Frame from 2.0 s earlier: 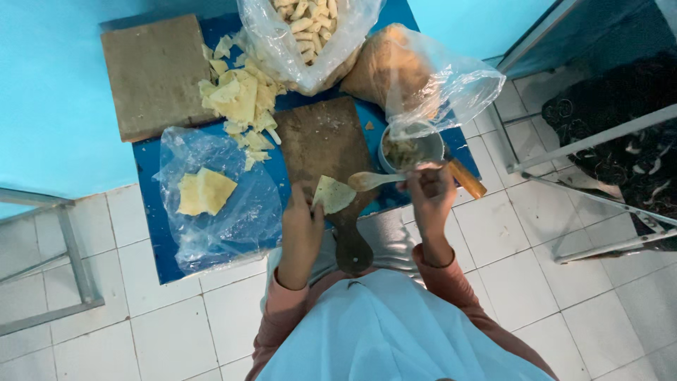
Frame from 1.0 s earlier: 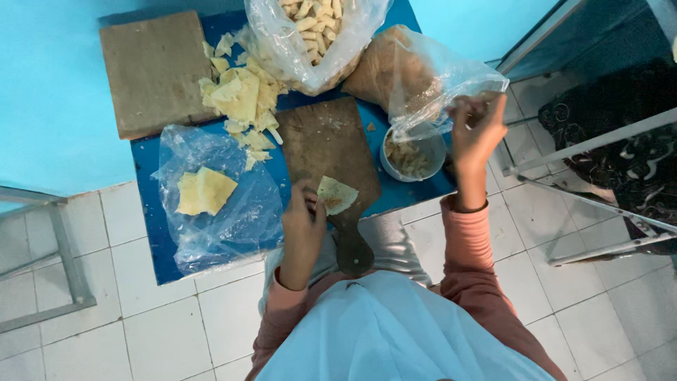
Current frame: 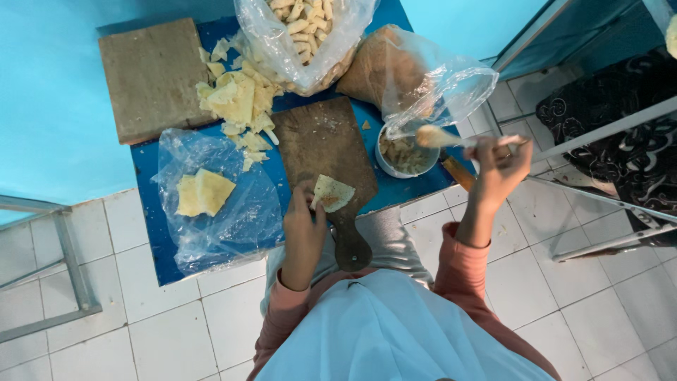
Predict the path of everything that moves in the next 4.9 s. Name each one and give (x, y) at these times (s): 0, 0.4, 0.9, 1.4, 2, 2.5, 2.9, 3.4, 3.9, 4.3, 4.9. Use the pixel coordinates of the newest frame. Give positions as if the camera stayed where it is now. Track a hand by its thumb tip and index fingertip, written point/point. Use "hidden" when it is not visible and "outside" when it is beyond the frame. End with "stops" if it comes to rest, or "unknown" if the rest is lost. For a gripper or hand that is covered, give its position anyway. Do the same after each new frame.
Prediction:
small plastic spoon: (453, 141) (354, 185) (351, 194) hidden hidden hidden hidden hidden hidden hidden hidden
pastry wrapper with filling: (332, 194) (333, 193) (332, 192) (333, 192) (333, 191) (328, 187) (328, 186) (330, 184) (330, 184) (331, 181) (328, 175)
left hand: (319, 203)/(309, 183) (317, 200)/(307, 181) (317, 199)/(307, 182) (309, 201)/(312, 187) (327, 203)/(326, 195) (328, 203)/(326, 192) (332, 210)/(330, 196) (327, 202)/(329, 195) (328, 203)/(326, 196) (326, 195)/(328, 189) (323, 189)/(322, 183)
right hand: (485, 140)/(501, 143) (379, 187)/(389, 183) (381, 205)/(384, 206) (450, 126)/(472, 111) (350, 195)/(352, 169) (339, 204)/(336, 185) (346, 207)/(336, 187) (342, 199)/(338, 180) (342, 203)/(334, 188) (343, 191)/(334, 171) (344, 186)/(329, 169)

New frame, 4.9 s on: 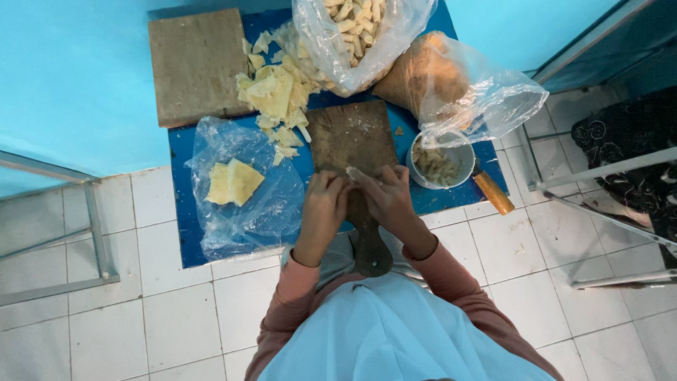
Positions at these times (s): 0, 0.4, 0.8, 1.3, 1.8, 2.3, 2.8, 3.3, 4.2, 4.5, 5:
pastry wrapper with filling: (352, 176) (348, 172) (443, 50) hidden hidden hidden hidden hidden hidden hidden hidden
stack of yellow pastry wrappers: (244, 181) (244, 181) (244, 181) (245, 173) (278, 155) (319, 188) (334, 194) (323, 193) (331, 194) (325, 189) (314, 190)
thin pastry wrapper sheet: hidden hidden hidden hidden hidden hidden (357, 177) (352, 149) stops
torn wrapper scrap: hidden hidden hidden hidden hidden hidden hidden hidden (361, 171) (367, 153) (332, 134)
left hand: (345, 190)/(345, 184) (334, 176)/(334, 166) (294, 198)/(291, 187) (218, 224)/(220, 214) (278, 199)/(260, 181) (323, 190)/(307, 164) (340, 194)/(317, 167) (325, 195)/(305, 170) (332, 195)/(309, 170) (324, 193)/(300, 172) (312, 195)/(290, 176)
right hand: (366, 189)/(354, 170) (358, 175)/(354, 149) (443, 69)/(487, 45) (247, 193)/(230, 142) (293, 155)/(281, 114) (337, 193)/(337, 158) (366, 172)/(366, 144) (371, 161)/(359, 148) (375, 165)/(375, 143) (382, 151)/(381, 132) (347, 144)/(342, 112)

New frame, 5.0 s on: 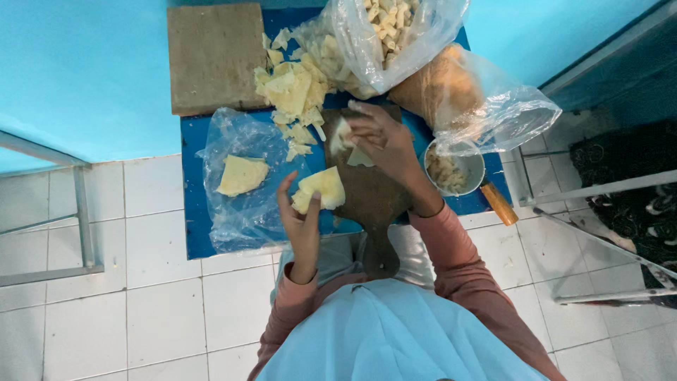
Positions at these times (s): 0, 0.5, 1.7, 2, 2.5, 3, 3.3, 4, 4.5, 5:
stack of yellow pastry wrappers: (320, 189) (328, 192) (329, 194) (332, 192) (340, 197) (330, 196) (328, 195) (344, 196) (358, 203) (370, 208)
thin pastry wrapper sheet: hidden hidden hidden hidden hidden (378, 156) (366, 163) stops
left hand: (316, 195)/(295, 174) (327, 197)/(306, 174) (327, 195)/(306, 172) (324, 195)/(306, 170) (330, 201)/(314, 169) (318, 199)/(302, 171) (317, 201)/(301, 172) (331, 201)/(325, 171) (340, 201)/(329, 169) (368, 191)/(363, 178)
right hand: (354, 146)/(352, 114) (344, 203)/(341, 177) (390, 175)/(376, 161) (388, 176)/(376, 165) (367, 194)/(363, 173) (386, 163)/(388, 142) (380, 175)/(373, 166) (352, 213)/(352, 198) (381, 185)/(385, 166) (385, 192)/(391, 176)

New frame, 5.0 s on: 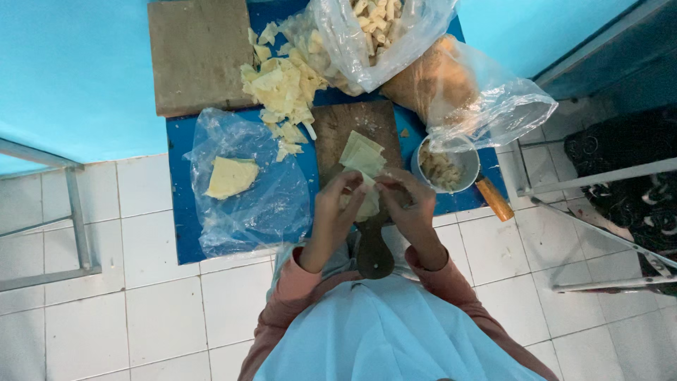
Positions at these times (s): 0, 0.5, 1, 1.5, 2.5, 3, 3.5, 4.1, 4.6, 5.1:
stack of yellow pastry wrappers: (365, 203) (365, 203) (365, 203) (358, 205) (282, 182) stops
left hand: (363, 188)/(357, 175) (358, 179)/(363, 164) (350, 175)/(344, 149) (342, 198)/(334, 189) (363, 188)/(360, 175) (347, 184)/(342, 174) (338, 211)/(336, 205) (347, 212)/(332, 186) (350, 206)/(340, 189) (352, 198)/(351, 191)
right hand: (381, 188)/(386, 172) (371, 183)/(379, 156) (374, 172)/(380, 148) (375, 198)/(377, 174) (379, 187)/(380, 165) (381, 177)/(380, 158) (349, 207)/(345, 185) (361, 195)/(361, 169) (367, 203)/(370, 173) (372, 191)/(378, 166)

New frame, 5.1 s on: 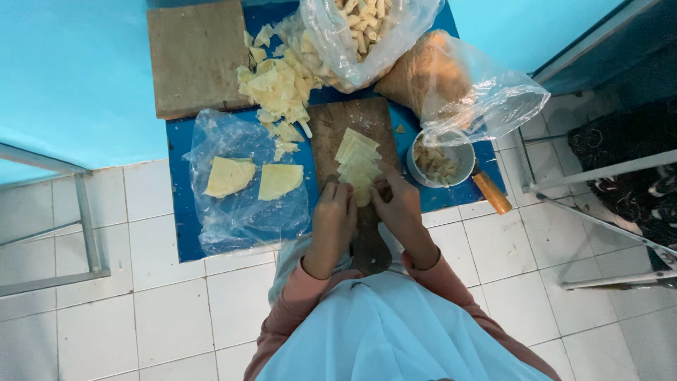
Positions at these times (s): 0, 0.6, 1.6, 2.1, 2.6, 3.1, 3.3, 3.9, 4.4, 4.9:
thin pastry wrapper sheet: hidden hidden (290, 169) (336, 195) (341, 191) (366, 193) (365, 191) (358, 200) (364, 194) (364, 203)
left hand: (352, 196)/(351, 189) (296, 177)/(294, 174) (280, 166)/(280, 166) (308, 185)/(313, 185) (309, 184)/(316, 184) (346, 192)/(353, 191) (356, 196)/(352, 197) (358, 224)/(333, 176) (347, 197)/(345, 180) (357, 225)/(361, 208)
right hand: (371, 189)/(377, 163) (370, 189)/(372, 171) (367, 189)/(368, 171) (337, 194)/(339, 157) (363, 186)/(373, 161) (378, 194)/(382, 170) (379, 192)/(383, 167) (363, 218)/(367, 189) (381, 190)/(386, 170) (410, 207)/(412, 190)

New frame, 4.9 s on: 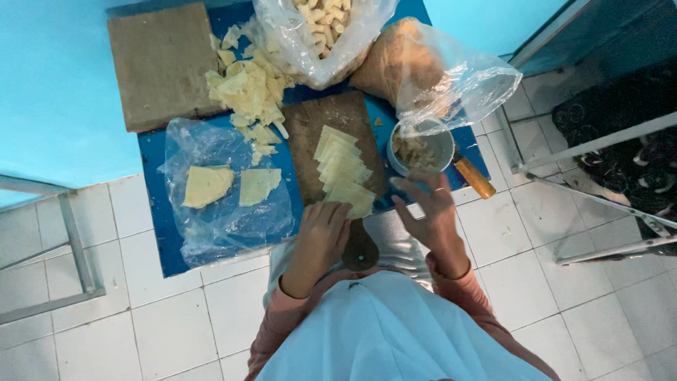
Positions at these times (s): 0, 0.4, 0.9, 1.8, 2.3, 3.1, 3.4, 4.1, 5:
left hand: (346, 222)/(349, 204) (357, 222)/(354, 204) (356, 224)/(354, 204) (356, 224)/(350, 207) (345, 221)/(337, 204) (349, 215)/(346, 196) (349, 215)/(345, 202) (350, 213)/(347, 198) (343, 194)/(339, 171)
right hand: (398, 198)/(397, 181) (424, 188)/(428, 177) (420, 189)/(417, 176) (403, 205)/(412, 177) (371, 203)/(367, 179) (356, 202)/(346, 182) (359, 204)/(355, 179) (363, 204)/(355, 181) (358, 176)/(353, 151)

